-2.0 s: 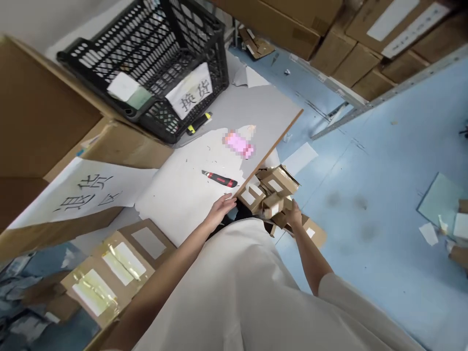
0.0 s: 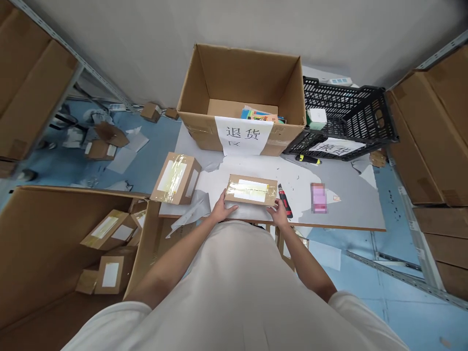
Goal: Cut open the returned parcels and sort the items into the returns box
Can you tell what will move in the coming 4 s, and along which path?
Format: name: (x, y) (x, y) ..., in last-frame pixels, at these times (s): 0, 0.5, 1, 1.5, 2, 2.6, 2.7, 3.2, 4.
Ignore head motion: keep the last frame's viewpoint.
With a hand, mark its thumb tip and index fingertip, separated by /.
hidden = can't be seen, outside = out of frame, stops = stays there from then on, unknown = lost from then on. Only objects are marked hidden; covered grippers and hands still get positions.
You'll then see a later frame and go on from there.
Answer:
left hand: (236, 206)/(228, 190) (230, 194)/(229, 187) (222, 202)/(223, 193) (229, 203)/(228, 196) (229, 198)/(227, 191) (229, 203)/(228, 195) (229, 199)/(227, 191) (225, 196)/(226, 191) (228, 193)/(228, 195)
right hand: (267, 208)/(272, 201) (271, 200)/(272, 194) (273, 204)/(271, 197) (269, 206)/(271, 196) (267, 206)/(273, 192) (268, 209)/(270, 197) (271, 205)/(272, 194) (272, 202)/(271, 195) (274, 194)/(270, 197)

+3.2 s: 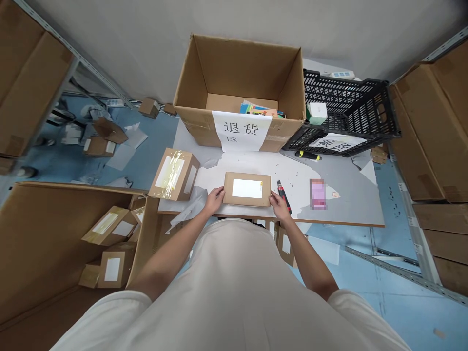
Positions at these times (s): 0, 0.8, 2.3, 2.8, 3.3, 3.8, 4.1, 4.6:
red and black utility knife: (284, 197) (284, 197) (234, 184) (262, 184) (298, 190) (290, 195) stops
left hand: (224, 192)/(224, 187) (226, 189)/(226, 191) (235, 201)/(245, 196) (234, 200)/(245, 195) (236, 200)/(245, 195) (248, 203)/(250, 175) stops
right hand: (270, 198)/(269, 191) (273, 189)/(269, 193) (251, 191)/(238, 184) (277, 190)/(261, 185) (308, 202)/(297, 189) (289, 207)/(290, 195) stops

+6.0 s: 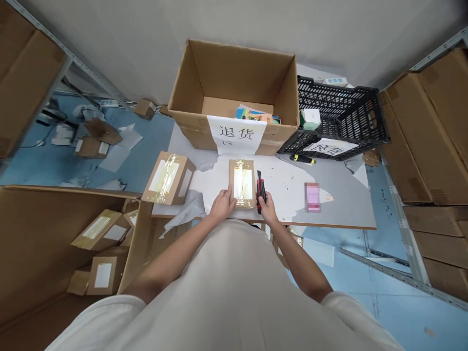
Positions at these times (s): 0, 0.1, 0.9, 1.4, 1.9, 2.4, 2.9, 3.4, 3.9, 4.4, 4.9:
red and black utility knife: (268, 195) (264, 193) (273, 182) (274, 196) (277, 199) (275, 205) (274, 213) (288, 196) (278, 192) (278, 200) (278, 200)
left hand: (235, 201)/(232, 186) (235, 197)/(230, 180) (229, 191)/(218, 174) (240, 204)/(239, 174) (239, 202)/(239, 175) (239, 203)/(240, 176) (238, 202)/(240, 176) (241, 202)/(238, 178) (235, 205)/(240, 195) (234, 207)/(240, 196) (220, 200)/(222, 178)

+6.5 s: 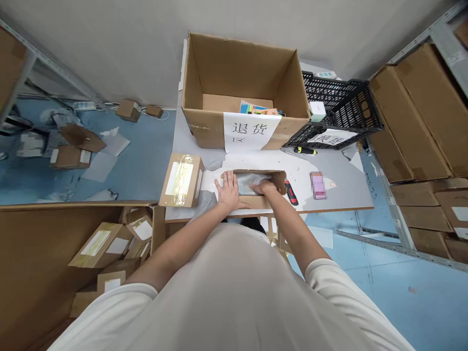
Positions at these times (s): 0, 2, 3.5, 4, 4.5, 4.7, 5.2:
taped cardboard parcel with white labels: (252, 189) hidden (266, 168) stops
colorful children's storybook: hidden (276, 155) (278, 177) (276, 180) (265, 172) (268, 170) (281, 184)
white foam wrapping sheet: (249, 183) (287, 178) (217, 184) stops
left hand: (250, 200)/(236, 175) (255, 165)/(255, 167) (256, 197)/(253, 187) (262, 197)/(262, 190) (245, 185)/(260, 185) (257, 193)/(255, 190) (268, 201)/(269, 191)
right hand: (248, 185)/(263, 181) (310, 165)/(306, 172) (313, 155)/(306, 155) (321, 154)/(302, 152) (305, 156)/(300, 155) (304, 154)/(300, 153) (311, 163)/(300, 147)

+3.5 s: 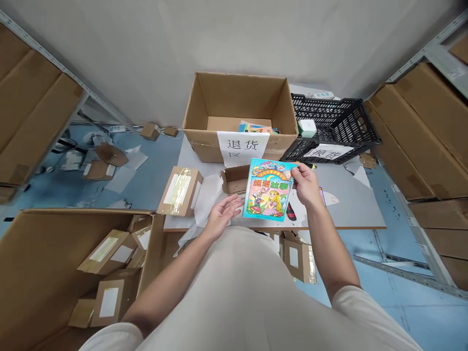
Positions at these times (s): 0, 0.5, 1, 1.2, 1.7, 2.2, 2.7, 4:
taped cardboard parcel with white labels: (238, 181) (238, 181) (238, 181) (238, 181) (238, 181) (238, 181) (238, 181) (249, 180)
colorful children's storybook: (269, 190) (266, 193) (256, 186) (258, 183) (270, 197) (267, 188) (259, 185) (263, 131)
left hand: (237, 207)/(239, 198) (243, 207)/(248, 202) (227, 195)/(245, 196) (240, 204)/(241, 201) (250, 212)/(254, 203) (243, 208)/(246, 202) (236, 198)/(238, 194) (234, 197)/(230, 192)
right hand: (291, 168)/(288, 168) (297, 167)/(284, 165) (283, 169)/(282, 168) (283, 167)/(282, 166) (285, 175)/(279, 161) (289, 164)/(285, 163) (281, 161)/(276, 155) (264, 196)/(269, 189)

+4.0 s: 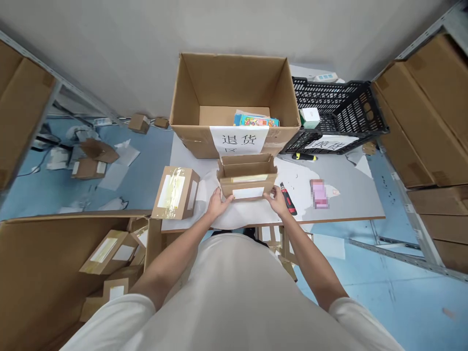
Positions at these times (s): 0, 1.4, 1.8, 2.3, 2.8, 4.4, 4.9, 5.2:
taped cardboard parcel with white labels: (247, 178) (304, 201) (291, 197) (291, 197) (360, 272) hidden hidden hidden
taped cardboard parcel with white labels: (176, 193) (176, 193) (176, 193) (176, 193) (176, 193) (179, 193) (248, 189) (255, 192)
white foam wrapping sheet: (208, 189) (262, 210) (256, 210) (253, 215) (325, 261) hidden hidden hidden
left hand: (232, 195)/(227, 189) (266, 216)/(263, 205) (259, 209)/(252, 203) (253, 213)/(249, 210) (314, 259)/(317, 256) (175, 213)/(170, 209) (231, 200)/(227, 188) (240, 203)/(233, 191)
right hand: (264, 192)/(269, 184) (303, 230)/(324, 220) (296, 218)/(308, 207) (307, 224)/(318, 206) (361, 316)/(362, 317) (193, 179)/(192, 172) (270, 202)/(272, 196) (275, 206)/(278, 200)

